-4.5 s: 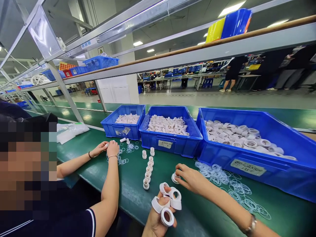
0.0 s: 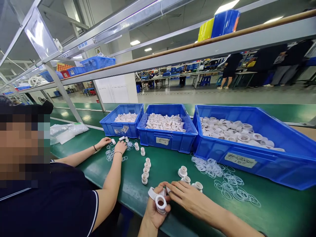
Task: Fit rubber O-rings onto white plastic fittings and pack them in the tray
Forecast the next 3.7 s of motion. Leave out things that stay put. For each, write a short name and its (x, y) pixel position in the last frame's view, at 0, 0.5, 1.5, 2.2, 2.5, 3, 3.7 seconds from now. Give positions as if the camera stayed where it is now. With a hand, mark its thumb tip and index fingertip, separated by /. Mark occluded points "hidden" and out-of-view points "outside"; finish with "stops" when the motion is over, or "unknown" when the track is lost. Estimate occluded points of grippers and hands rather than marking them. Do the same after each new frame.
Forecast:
white plastic fitting: (148, 161) (155, 160) (171, 167) stops
white plastic fitting: (147, 166) (147, 166) (147, 166) (146, 163) (152, 168) (170, 176) (170, 176)
left hand: (161, 185)/(166, 184) (160, 185)/(164, 181) (165, 190)/(164, 190) (158, 182)/(166, 184) (160, 183)/(166, 185) (157, 180)/(168, 184) (145, 187)/(142, 182)
right hand: (179, 196)/(168, 195) (156, 163)/(155, 163) (159, 198)/(151, 191) (147, 164)/(148, 165) (152, 167)/(155, 169) (167, 183)/(167, 184) (155, 173)/(154, 168)

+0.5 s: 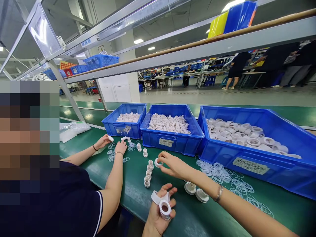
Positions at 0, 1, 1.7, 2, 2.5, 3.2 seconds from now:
bunch of white plastic rings: (162, 203) (164, 210) (165, 207) (165, 206) (166, 208) hidden
white plastic fitting: (159, 163) (176, 172) stops
white plastic fitting: (150, 169) (150, 169) (149, 166) (155, 171) (175, 181) (175, 181)
left hand: (164, 190)/(168, 186) (169, 195)/(168, 195) (162, 186)/(170, 189) (164, 187)/(170, 190) (161, 184)/(173, 189) (149, 191)/(145, 186)
right hand: (160, 166)/(159, 166) (163, 204)/(154, 196) (150, 167)/(151, 168) (155, 170)/(158, 172) (172, 189)/(172, 189) (159, 177)/(158, 172)

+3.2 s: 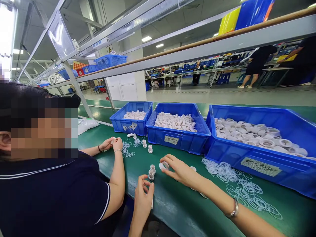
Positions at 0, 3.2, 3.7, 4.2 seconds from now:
left hand: (153, 182)/(149, 178) (185, 210)/(180, 199) (165, 190)/(158, 181) (114, 135)/(120, 137)

